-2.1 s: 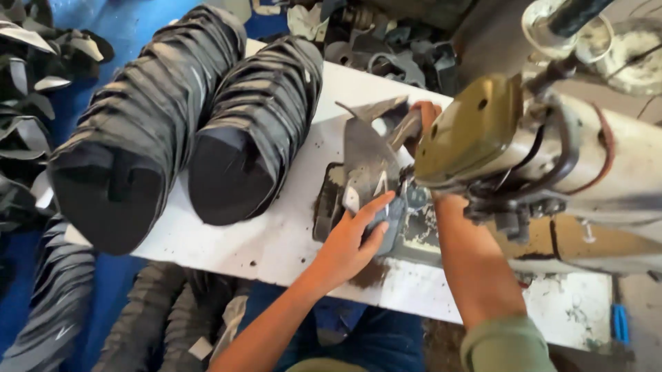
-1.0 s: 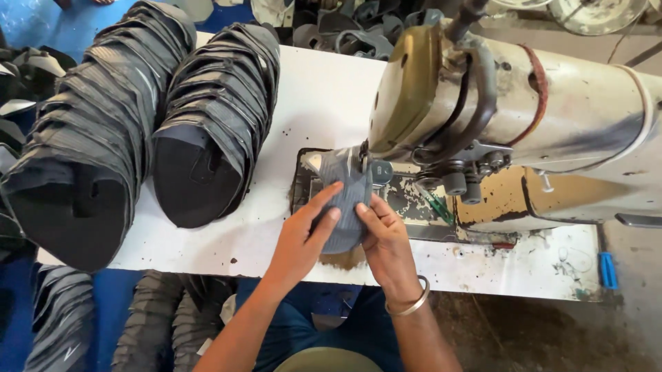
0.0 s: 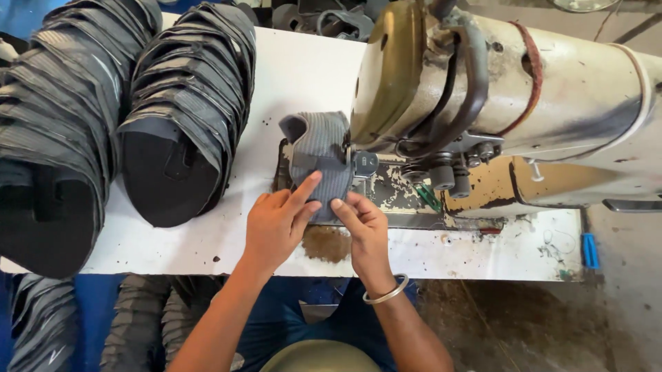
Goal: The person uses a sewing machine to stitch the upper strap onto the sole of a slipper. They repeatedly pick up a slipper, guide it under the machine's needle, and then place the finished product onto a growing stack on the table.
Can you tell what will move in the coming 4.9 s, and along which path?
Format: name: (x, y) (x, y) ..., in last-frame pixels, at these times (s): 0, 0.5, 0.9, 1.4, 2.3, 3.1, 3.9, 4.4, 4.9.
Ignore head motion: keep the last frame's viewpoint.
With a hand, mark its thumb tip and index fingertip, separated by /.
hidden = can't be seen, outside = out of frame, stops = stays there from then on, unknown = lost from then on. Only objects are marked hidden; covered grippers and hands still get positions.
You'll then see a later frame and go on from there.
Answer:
grey shoe upper: (320, 165) (334, 173) (330, 175) (328, 164) (323, 147) stops
grey shoe upper: (43, 212) (43, 212) (43, 212) (43, 212) (25, 206) (260, 283) (293, 239) (323, 167) (335, 168)
left hand: (321, 208)/(319, 176) (338, 182)/(331, 145) (331, 182)/(309, 153) (336, 167)/(322, 139) (94, 155)/(39, 146) (264, 343)/(267, 323) (343, 307)/(336, 277) (357, 215)/(347, 174) (342, 189)/(342, 151)
right hand: (339, 205)/(334, 195) (353, 204)/(344, 194) (349, 208)/(343, 195) (359, 207)/(351, 199) (338, 233)/(341, 231) (287, 331)/(282, 296) (345, 271)/(339, 255) (364, 191)/(377, 186) (589, 202)/(614, 207)

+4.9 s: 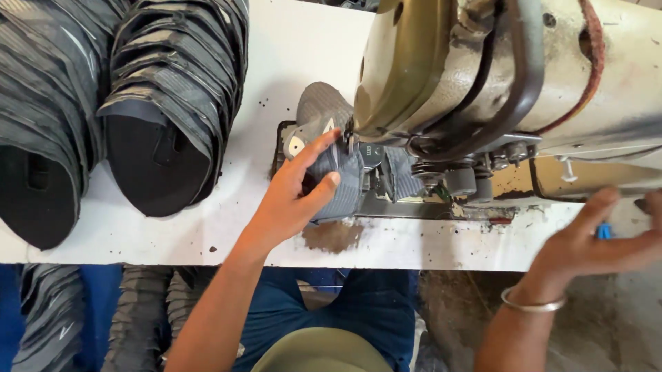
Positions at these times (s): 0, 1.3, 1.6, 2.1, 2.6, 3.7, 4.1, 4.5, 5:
grey shoe upper: (401, 174) outside hidden hidden hidden hidden hidden hidden hidden
grey shoe upper: (329, 155) (304, 145) (325, 154) (326, 177) (328, 162) (326, 166) (326, 149) (323, 113) (298, 134)
left hand: (336, 179)/(337, 135) (336, 197)/(328, 156) (333, 221)/(332, 193) (318, 191)/(321, 156) (318, 155)/(316, 122) (327, 154)/(303, 115) (332, 167)/(317, 135) (331, 113)/(331, 85) (211, 109)/(190, 102)
right hand: (608, 194)/(635, 200) (416, 80)/(426, 57) (407, 163)/(383, 174) (352, 191)/(343, 167) (327, 216)/(320, 204) (343, 201)/(335, 187) (347, 186)/(336, 171) (394, 145)/(395, 138) (399, 177)/(398, 168)

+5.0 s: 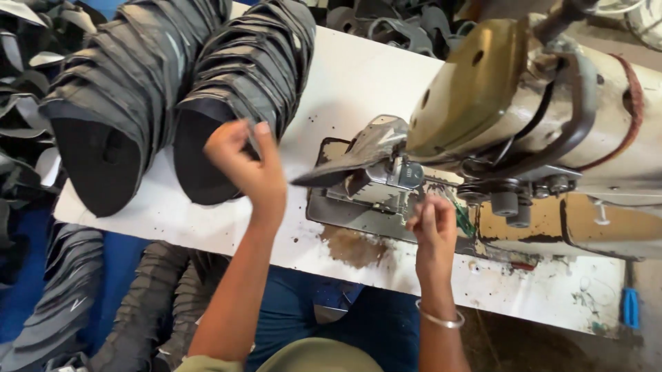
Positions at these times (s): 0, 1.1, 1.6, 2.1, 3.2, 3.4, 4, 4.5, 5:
grey shoe upper: (357, 155) (357, 155) (357, 155) (357, 155) (357, 155) (357, 155) (357, 155) (366, 77) outside
grey shoe upper: (212, 150) (297, 268) (134, 269) (235, 241) (356, 173) (363, 175) (369, 176) (359, 175) (373, 157)
left hand: (271, 126)/(255, 118) (262, 306)/(237, 284) (185, 311)/(143, 298) (273, 317)/(263, 294) (391, 224)/(381, 186) (382, 211)/(378, 176) (379, 207)/(381, 171) (375, 210)/(378, 172) (379, 216)/(378, 181)
right hand: (426, 208)/(424, 200) (298, 305)/(299, 290) (422, 330)/(419, 329) unknown

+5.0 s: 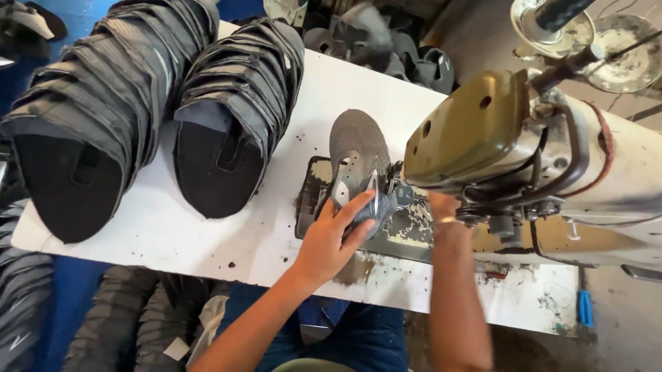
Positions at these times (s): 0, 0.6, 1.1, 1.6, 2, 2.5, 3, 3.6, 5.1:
grey shoe upper: (364, 174) (362, 212) (359, 208) (359, 190) (357, 189) (358, 198) (349, 182) (338, 165) (338, 165)
grey shoe upper: (219, 157) (219, 157) (219, 157) (219, 157) (219, 157) (219, 157) (219, 157) (219, 157) (310, 260)
left hand: (370, 228)/(369, 195) (354, 240)/(357, 207) (354, 205)/(355, 177) (346, 207)/(352, 178) (363, 211)/(365, 178) (361, 196)/(344, 163) (357, 173)/(349, 146) (270, 115)/(241, 105) (337, 323)/(336, 294)
right hand: (416, 161)/(428, 139) (385, 221)/(367, 215) (370, 233)/(362, 218) (359, 229)/(352, 220) (375, 213)/(365, 205) (364, 224)/(352, 216) (372, 230)/(363, 217) (351, 254)/(347, 255) (343, 293)/(338, 279)

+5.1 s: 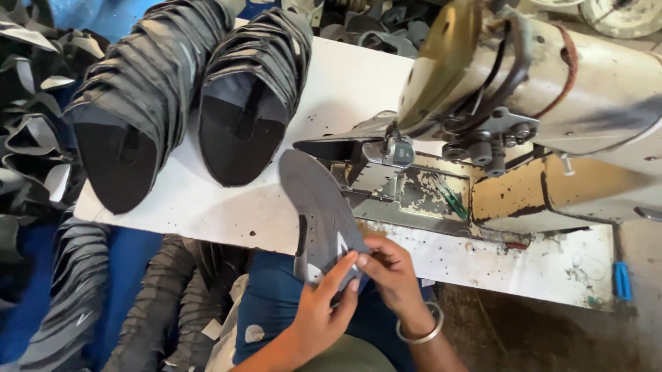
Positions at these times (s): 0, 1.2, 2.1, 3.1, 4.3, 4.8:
grey shoe upper: (352, 139) (352, 139) (384, 90) hidden hidden hidden
grey shoe upper: (326, 222) (375, 151) (371, 148) (363, 176) (359, 158) (363, 158)
left hand: (354, 283)/(352, 255) (378, 171)/(378, 144) (381, 180)/(383, 143) (354, 194)/(360, 167) (357, 192)/(360, 162) (367, 160)/(366, 128)
right hand: (360, 258)/(356, 246) (585, 208)/(603, 221) (417, 147)/(424, 129) (381, 191)/(371, 176) (372, 192)/(366, 184) (367, 209)/(363, 201)

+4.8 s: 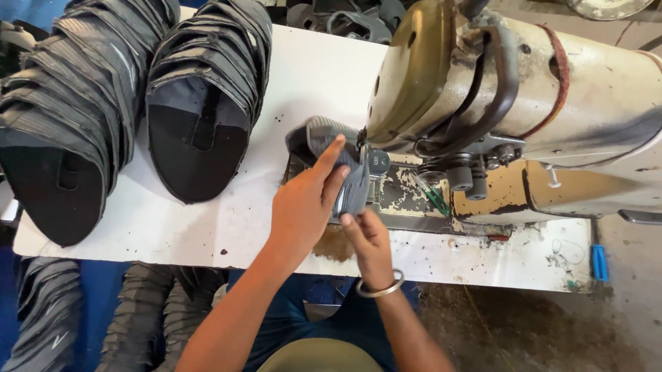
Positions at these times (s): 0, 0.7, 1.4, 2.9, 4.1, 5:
grey shoe upper: (339, 168) (333, 170) (323, 147) stops
grey shoe upper: (199, 138) (199, 138) (199, 138) (287, 272) (340, 164) (339, 158)
left hand: (344, 173)/(340, 138) (345, 180)/(332, 154) (308, 118)/(310, 103) (287, 307)/(266, 263) (369, 208)/(359, 173) (352, 189)/(352, 157)
right hand: (348, 218)/(344, 209) (360, 196)/(351, 187) (346, 236)/(347, 236) (313, 293)/(306, 280) (377, 194)/(398, 196) (574, 200)/(599, 206)

